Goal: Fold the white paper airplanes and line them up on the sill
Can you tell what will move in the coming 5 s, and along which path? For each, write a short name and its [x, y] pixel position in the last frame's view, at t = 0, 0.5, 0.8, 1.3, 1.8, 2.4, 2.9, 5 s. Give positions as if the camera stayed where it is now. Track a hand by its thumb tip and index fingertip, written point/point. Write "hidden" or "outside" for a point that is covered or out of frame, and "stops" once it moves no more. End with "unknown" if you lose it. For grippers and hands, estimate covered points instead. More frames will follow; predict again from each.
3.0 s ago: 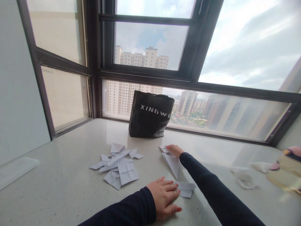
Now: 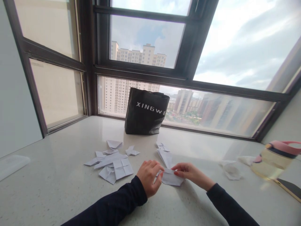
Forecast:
long white paper airplane: [109, 160] [109, 160] [109, 160] [103, 161] [114, 144] [170, 172] [172, 179] [173, 178]
square folded white paper: [123, 168] [123, 168] [123, 168] [123, 168] [123, 168] [123, 168] [123, 168] [161, 147]
left hand: [161, 175]/[164, 174] [169, 195]/[172, 182] [169, 197]/[172, 184] unknown
right hand: [174, 173]/[171, 172] [172, 174]/[170, 174] [169, 169]/[169, 167] [110, 164]/[114, 159] [122, 147]/[119, 147] [174, 169]/[171, 168] [170, 173]/[169, 171] [167, 150]/[164, 151]

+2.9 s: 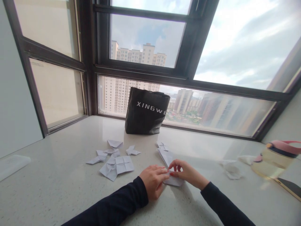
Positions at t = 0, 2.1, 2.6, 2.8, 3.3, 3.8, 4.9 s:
square folded white paper: [124, 164] [162, 147] [163, 146] [163, 146] hidden hidden hidden
square folded white paper: [109, 171] [109, 171] [109, 171] [109, 169] [140, 138] [164, 143] [162, 146]
triangular folded white paper: [115, 144] [115, 144] [115, 144] [115, 144] [115, 144] [115, 144] [113, 136]
left hand: [162, 188]/[172, 179] [163, 192]/[171, 185] [162, 192]/[169, 186] unknown
right hand: [170, 173]/[170, 171] [167, 150]/[164, 151] [144, 147]/[140, 146] [119, 167]/[124, 160] [146, 137]/[143, 136] [167, 141]/[164, 139] [119, 137]/[120, 138]

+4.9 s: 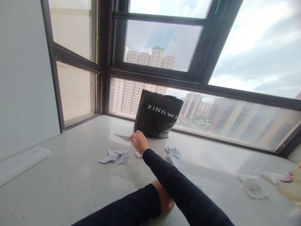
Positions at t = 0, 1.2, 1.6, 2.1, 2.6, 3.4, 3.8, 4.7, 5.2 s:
triangular folded white paper: [124, 137] [180, 156] [185, 165] [180, 163] stops
small pointed white origami: [138, 155] [138, 155] [138, 155] [138, 155] [138, 155] [155, 152] [164, 150] [196, 219] outside
left hand: [177, 199]/[182, 194] [175, 175]/[173, 174] [181, 199]/[185, 186] [182, 204]/[186, 192] [182, 204]/[185, 190] [171, 185]/[179, 179] [166, 183]/[174, 174] [177, 213]/[186, 219] unknown
right hand: [130, 139]/[130, 140] [180, 157]/[181, 149] [187, 161]/[188, 153] [182, 162]/[183, 153] [182, 164]/[182, 156] unknown

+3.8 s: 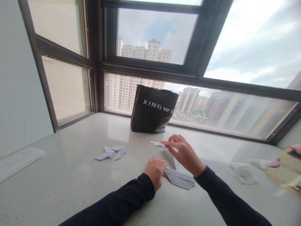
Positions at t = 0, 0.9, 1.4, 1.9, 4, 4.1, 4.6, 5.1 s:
small pointed white origami: [159, 144] [189, 206] [186, 213] [187, 210] hidden hidden hidden hidden
small pointed white origami: [119, 153] [119, 153] [119, 153] [128, 146] hidden hidden hidden hidden
small pointed white origami: [105, 155] [105, 155] [105, 155] [105, 155] [140, 139] [161, 148] [191, 197] [189, 202]
left hand: [161, 176]/[169, 166] [171, 202]/[180, 206] unknown
right hand: [165, 146]/[160, 144] [201, 197]/[186, 191] [123, 157]/[122, 149] [133, 147]/[134, 147] [144, 145]/[146, 147] [165, 153]/[169, 159] [194, 200]/[202, 216] [197, 210]/[210, 218]

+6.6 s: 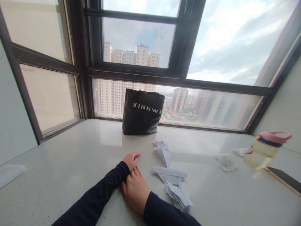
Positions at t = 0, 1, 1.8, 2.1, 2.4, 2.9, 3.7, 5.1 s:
left hand: [136, 159]/[142, 156] [136, 159]/[142, 155] [136, 159]/[142, 156] [136, 159]/[142, 156] [136, 159]/[142, 156] [136, 160]/[142, 156] [136, 159]/[142, 156] [133, 148]/[134, 142]
right hand: [122, 183]/[123, 168] [122, 183]/[123, 168] [122, 184]/[123, 169] [122, 183]/[123, 169] [122, 183]/[123, 169] [121, 183]/[123, 168] [121, 183]/[122, 168] [143, 154]/[141, 148]

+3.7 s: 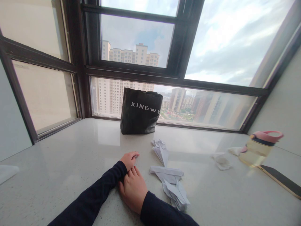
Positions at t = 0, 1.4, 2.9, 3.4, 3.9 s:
heap of folded white papers: hidden [157, 171] [157, 174] [159, 176] [146, 173]
left hand: [134, 159]/[140, 156] [131, 147]/[132, 141] [148, 172]/[146, 151] [133, 156]/[139, 152] [129, 149]/[131, 143]
right hand: [119, 183]/[120, 167] [141, 153]/[139, 148] [150, 154]/[146, 149] [162, 169]/[161, 154] [140, 148]/[136, 139]

